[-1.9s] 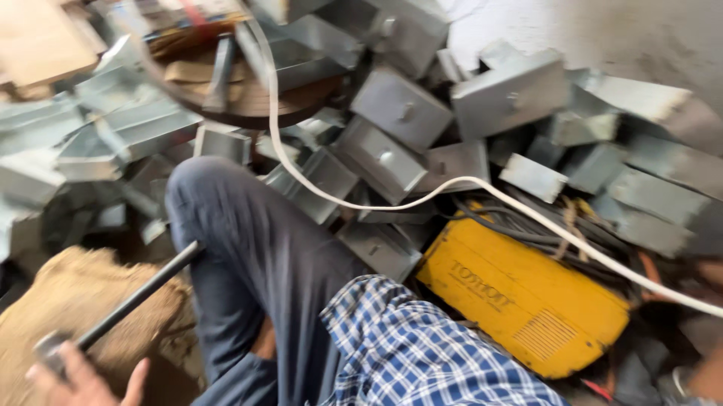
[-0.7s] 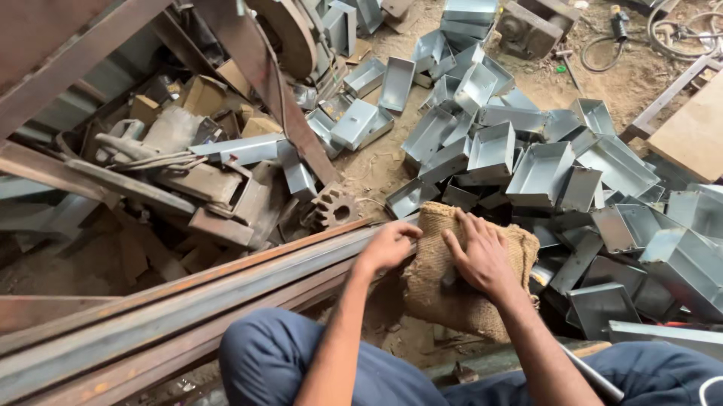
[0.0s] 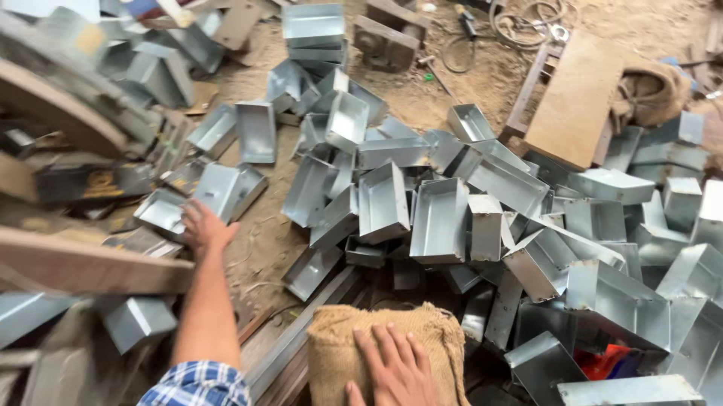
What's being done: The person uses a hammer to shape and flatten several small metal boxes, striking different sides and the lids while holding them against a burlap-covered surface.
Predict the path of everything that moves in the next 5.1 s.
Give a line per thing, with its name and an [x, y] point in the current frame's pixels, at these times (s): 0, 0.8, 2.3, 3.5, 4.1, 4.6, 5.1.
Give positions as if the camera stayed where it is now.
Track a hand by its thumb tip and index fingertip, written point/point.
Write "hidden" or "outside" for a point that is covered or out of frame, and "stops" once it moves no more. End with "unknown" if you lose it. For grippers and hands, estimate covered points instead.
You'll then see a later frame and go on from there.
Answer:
small rectangular sheet-metal box: [221, 193] [282, 134] outside outside outside outside outside
left hand: [240, 225]/[191, 197] [281, 141]/[281, 151] outside outside outside outside outside
right hand: [361, 380]/[368, 325] [395, 331]/[403, 283] outside outside outside outside outside

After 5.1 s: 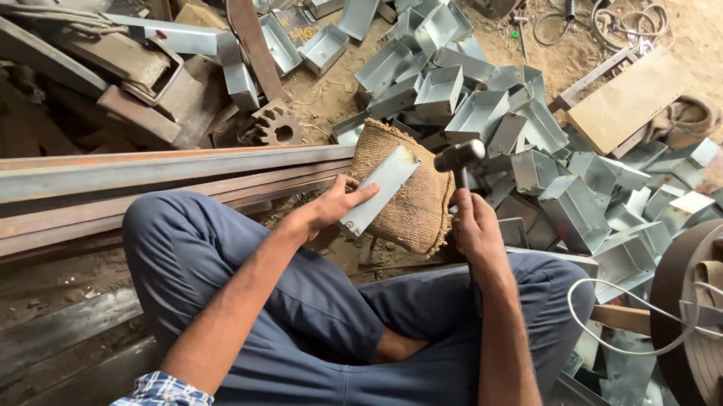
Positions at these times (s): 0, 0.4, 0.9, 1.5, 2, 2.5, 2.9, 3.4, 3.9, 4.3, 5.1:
hammer with dark handle: [463, 186] [502, 183] [533, 163] [503, 142] [490, 134] [461, 161] [433, 204] [429, 200] [428, 191] [432, 200] [432, 197]
small rectangular sheet-metal box: [380, 191] [379, 191] [376, 196] [376, 195] [376, 196] [372, 196] [348, 150] [347, 166] [370, 167] [379, 166] [382, 164]
left hand: [374, 186]/[362, 189] [374, 188]/[363, 193] [372, 191]/[359, 195] [375, 192]/[361, 192] [373, 193]/[359, 196] [372, 190]/[360, 192] [339, 163]/[354, 156] [379, 203]/[351, 150] [387, 205]/[356, 143] [393, 208]/[352, 140] [397, 208]/[356, 140]
right hand: [466, 195]/[452, 207] [483, 199]/[473, 208] [513, 183]/[498, 194] [490, 166]/[480, 175] [487, 161]/[472, 170] [457, 176]/[459, 181] [425, 212]/[433, 221] [423, 208]/[430, 217] [418, 199]/[428, 211] [423, 208]/[435, 219] [423, 207]/[434, 219]

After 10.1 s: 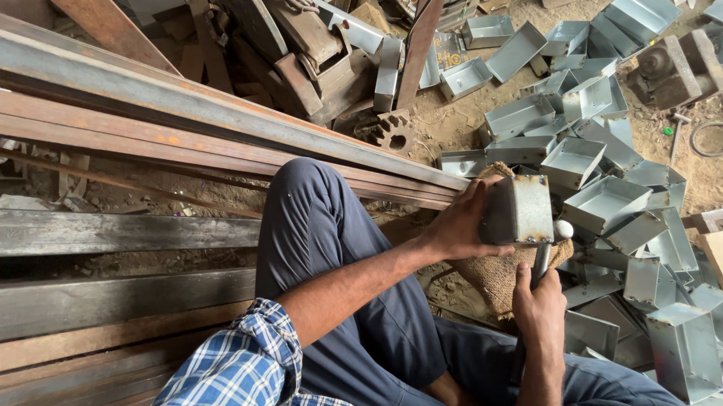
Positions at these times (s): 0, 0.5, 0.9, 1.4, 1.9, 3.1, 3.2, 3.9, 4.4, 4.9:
hammer with dark handle: [541, 259] [540, 259] [543, 261] [532, 267] [529, 263] [593, 247] [608, 249] [557, 276] [567, 276] [555, 281]
small rectangular sheet-metal box: [515, 210] [514, 210] [517, 211] [503, 220] [507, 217] [512, 222] [519, 218] [515, 230] stops
left hand: [512, 255]/[499, 176] [511, 254]/[497, 176] [513, 257]/[500, 178] [501, 259]/[514, 214] [500, 255]/[502, 179] [499, 261]/[505, 185] [509, 262]/[517, 187] [475, 115]/[500, 51] [344, 198]/[320, 137] [472, 222]/[477, 136]
right hand: [524, 264]/[534, 282] [523, 264]/[533, 283] [529, 268]/[535, 282] [519, 279]/[544, 263] [512, 276]/[542, 259] [576, 273]/[621, 222] [560, 299]/[615, 225] [536, 302]/[579, 259] [545, 301]/[587, 258] [528, 314]/[583, 275]

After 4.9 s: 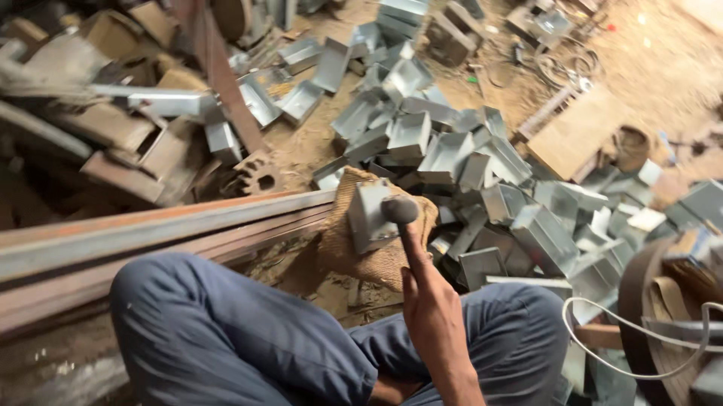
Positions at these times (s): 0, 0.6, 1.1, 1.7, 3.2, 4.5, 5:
hammer with dark handle: [407, 237] [411, 232] [419, 237] [432, 236] [404, 243] [406, 238] [448, 240]
small rectangular sheet-metal box: [372, 214] [372, 214] [382, 212] [378, 207] [345, 196] [329, 197] [363, 207]
left hand: [338, 222]/[292, 155] [395, 230]/[384, 139] [395, 263]/[355, 163] [394, 241]/[361, 178] [359, 212]/[341, 177] [313, 183]/[331, 180] [369, 234]/[354, 183]
right hand: [406, 273]/[418, 222] [407, 269]/[419, 220] [413, 272]/[424, 222] [445, 272]/[460, 214] [405, 257]/[412, 228] [396, 254]/[411, 220] [438, 253]/[455, 226]

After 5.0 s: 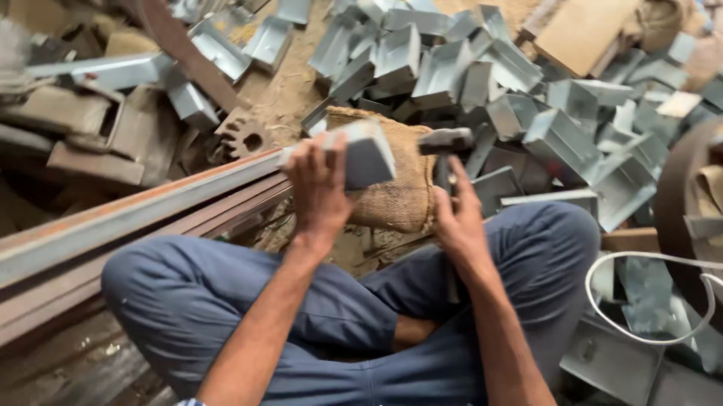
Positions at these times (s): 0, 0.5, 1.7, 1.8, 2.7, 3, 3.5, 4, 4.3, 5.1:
hammer with dark handle: [445, 178] [452, 177] [451, 191] [456, 188] [413, 186] [477, 164] [481, 163] [435, 172] [389, 192] [463, 174]
small rectangular sheet-metal box: [348, 158] [362, 171] [361, 151] [355, 123] [349, 141] [348, 135] [348, 141] [345, 144] [341, 145] [343, 138]
left hand: [360, 186]/[331, 132] [362, 191]/[346, 164] [377, 184]/[369, 161] [373, 166]/[361, 142] [372, 177]/[371, 180] [369, 174]/[368, 175] [369, 178]/[362, 185] [367, 176]/[363, 185] [369, 178]/[366, 180] [368, 177]/[367, 170]
right hand: [436, 194]/[452, 162] [444, 208]/[465, 153] [454, 199]/[457, 172] [453, 195]/[446, 189] [413, 210]/[420, 159] [463, 200]/[491, 152] [463, 195]/[488, 149] [436, 204]/[446, 150] [392, 216]/[388, 167] [454, 210]/[483, 160]

